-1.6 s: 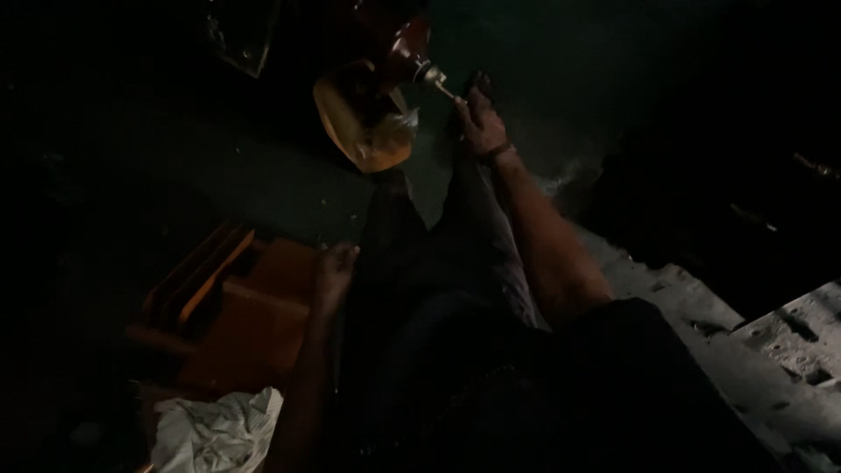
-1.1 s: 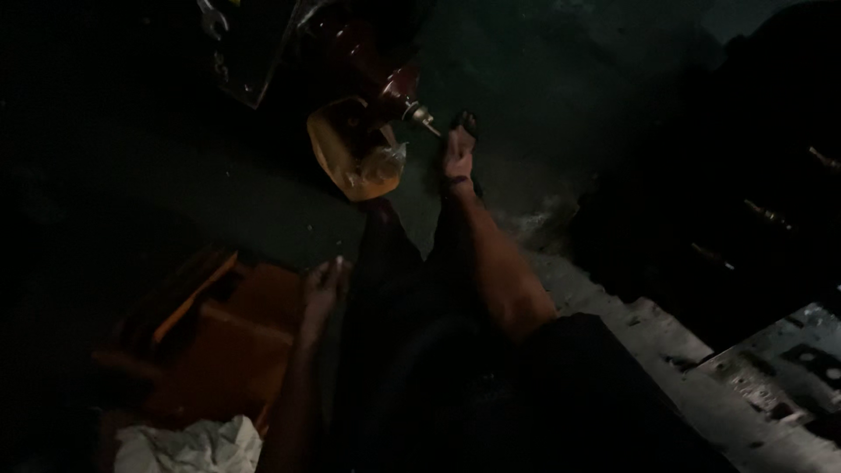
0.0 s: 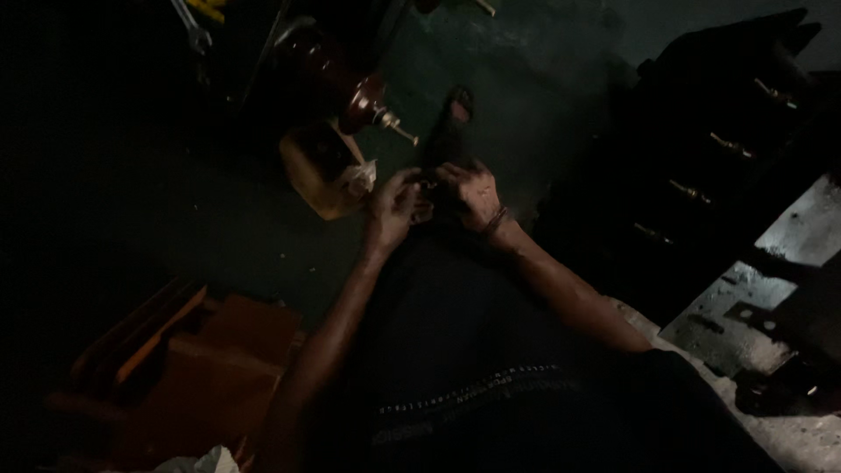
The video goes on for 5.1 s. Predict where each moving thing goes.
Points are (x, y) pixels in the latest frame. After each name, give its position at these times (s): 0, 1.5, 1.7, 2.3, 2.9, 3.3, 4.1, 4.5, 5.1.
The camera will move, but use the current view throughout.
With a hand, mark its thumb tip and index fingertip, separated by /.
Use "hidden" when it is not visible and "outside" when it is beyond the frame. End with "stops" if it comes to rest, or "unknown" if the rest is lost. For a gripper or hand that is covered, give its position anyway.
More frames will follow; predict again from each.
small brass nut: hidden (487, 49) (489, 46) (492, 49) (481, 50) (473, 42) (472, 43) (470, 34) (472, 25)
left hand: (415, 185)/(418, 171) (368, 225)/(369, 228) (373, 224)/(377, 224) (372, 235)/(375, 234) (370, 232)/(379, 233) (376, 224)/(389, 220) (394, 225)/(402, 221) (397, 200)/(403, 189) (422, 132)/(410, 124)
right hand: (437, 198)/(434, 170) (482, 42)/(483, 40) (492, 20)/(477, 45) (455, 74)/(482, 22) (481, 34)/(503, 33) (473, 36)/(498, 11) (478, 28)/(497, 4) (484, 7)/outside (453, 60)/(428, 53)

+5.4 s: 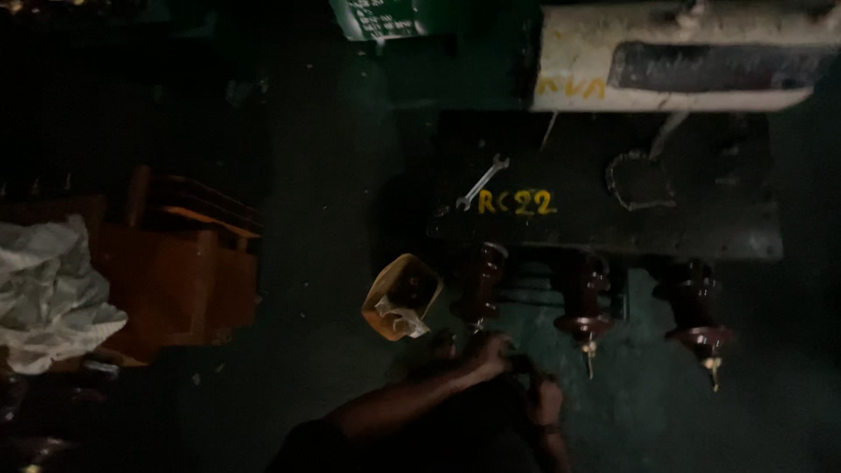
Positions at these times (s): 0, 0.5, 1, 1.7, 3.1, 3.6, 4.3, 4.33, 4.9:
small brass nut: hidden hidden (701, 402) (706, 397) (697, 395) (693, 381) (676, 389) (676, 390) (712, 390)
left hand: (526, 364)/(523, 336) (503, 363)/(500, 355) (436, 371)/(429, 363) (471, 364)/(461, 359) (482, 377)/(469, 369) (489, 378)/(475, 372) (496, 378)/(486, 370) stops
right hand: (519, 371)/(523, 349) (613, 400)/(626, 391) (704, 390)/(712, 393) (719, 386)/(710, 387) (687, 379)/(702, 383) (712, 369)/(695, 362) (660, 371)/(676, 371) (657, 367)/(676, 374) (710, 366)/(745, 357)

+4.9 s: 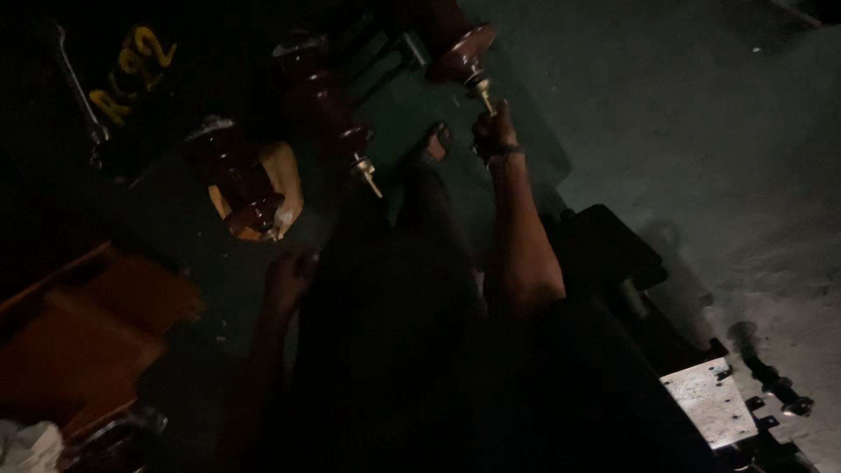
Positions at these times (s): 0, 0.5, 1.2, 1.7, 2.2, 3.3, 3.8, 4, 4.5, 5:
left hand: (318, 253)/(315, 245) (323, 254)/(320, 250) (322, 252)/(321, 248) (323, 246)/(320, 238) (324, 250)/(321, 246) (337, 239)/(332, 230) (347, 220)/(343, 213) (369, 201)/(368, 192) (493, 107)/(489, 98) (505, 95)/(502, 103)
right hand: (481, 83)/(507, 41) (486, 90)/(484, 85) (507, 67)/(474, 104) (504, 80)/(479, 102) (489, 78)/(481, 86) (471, 90)/(457, 67) (443, 90)/(452, 70) (465, 75)/(465, 72) (492, 94)/(492, 98) (497, 107)/(502, 113)

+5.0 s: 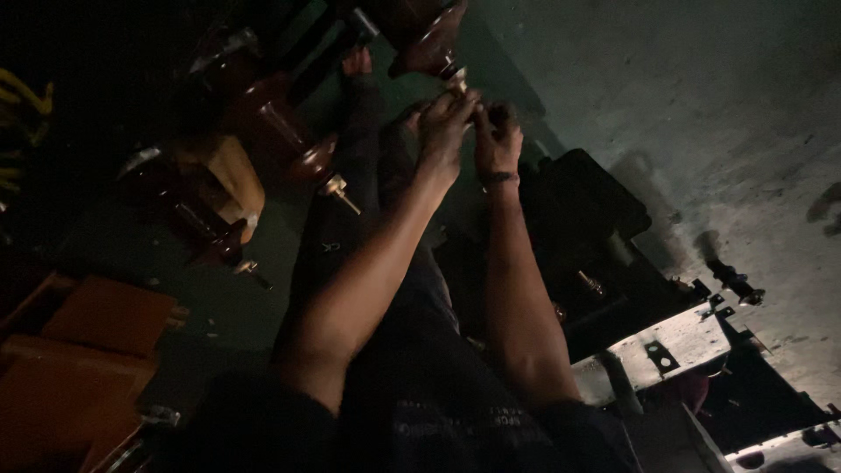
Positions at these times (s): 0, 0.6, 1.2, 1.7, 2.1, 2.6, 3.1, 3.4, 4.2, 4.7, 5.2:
silver open-ended wrench: outside outside outside outside outside outside outside outside outside outside (154, 194)
small brass nut: (473, 104) (469, 103) (472, 96) (471, 98) (471, 91) (472, 92) (472, 88) (472, 87) (471, 74) (464, 75) (464, 75)
left hand: (480, 70)/(477, 77) (487, 77)/(472, 62) (490, 73)/(482, 65) (483, 82)/(471, 76) (489, 75)/(477, 63) (495, 68)/(467, 54) (483, 86)/(453, 77) (473, 61)/(442, 55) (468, 49)/(461, 36) (314, 80)/(302, 55) unknown
right hand: (472, 86)/(478, 89) (473, 85)/(473, 80) (475, 92)/(471, 97) (478, 94)/(472, 98) (475, 93)/(470, 93) (478, 88)/(472, 90) (480, 89)/(476, 94) (482, 91)/(476, 100) (487, 54)/(462, 76) (533, 98)/(538, 123) (528, 135)/(539, 145)

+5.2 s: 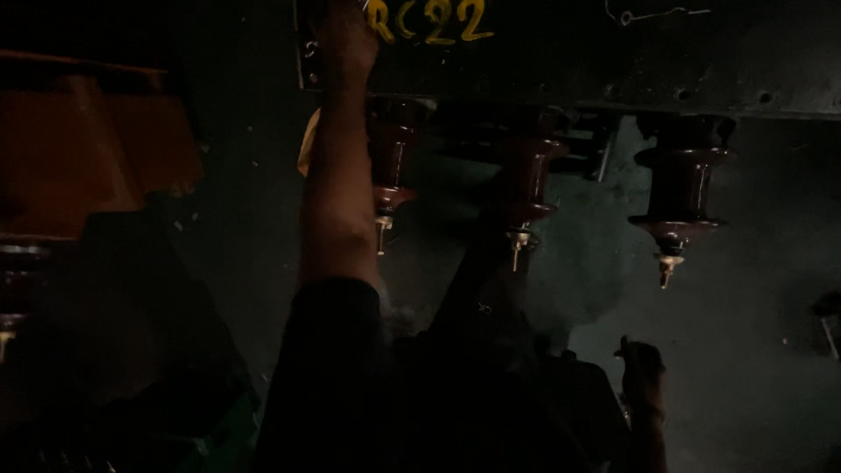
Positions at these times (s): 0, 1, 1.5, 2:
silver open-ended wrench: (435, 155) (573, 357) (623, 329) (601, 277)
right hand: (624, 339)/(618, 351) (579, 340)/(566, 331) (614, 290)/(644, 296) (634, 263)/(611, 274)

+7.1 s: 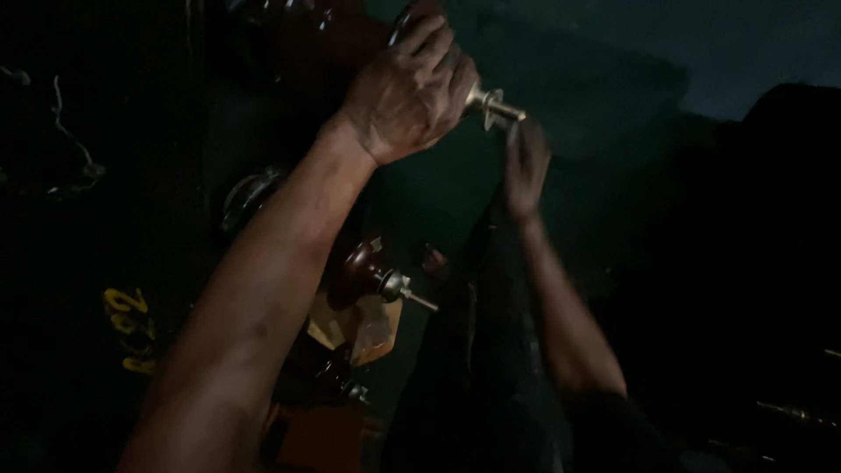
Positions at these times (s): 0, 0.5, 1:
silver open-ended wrench: (506, 131) (507, 112) (508, 92)

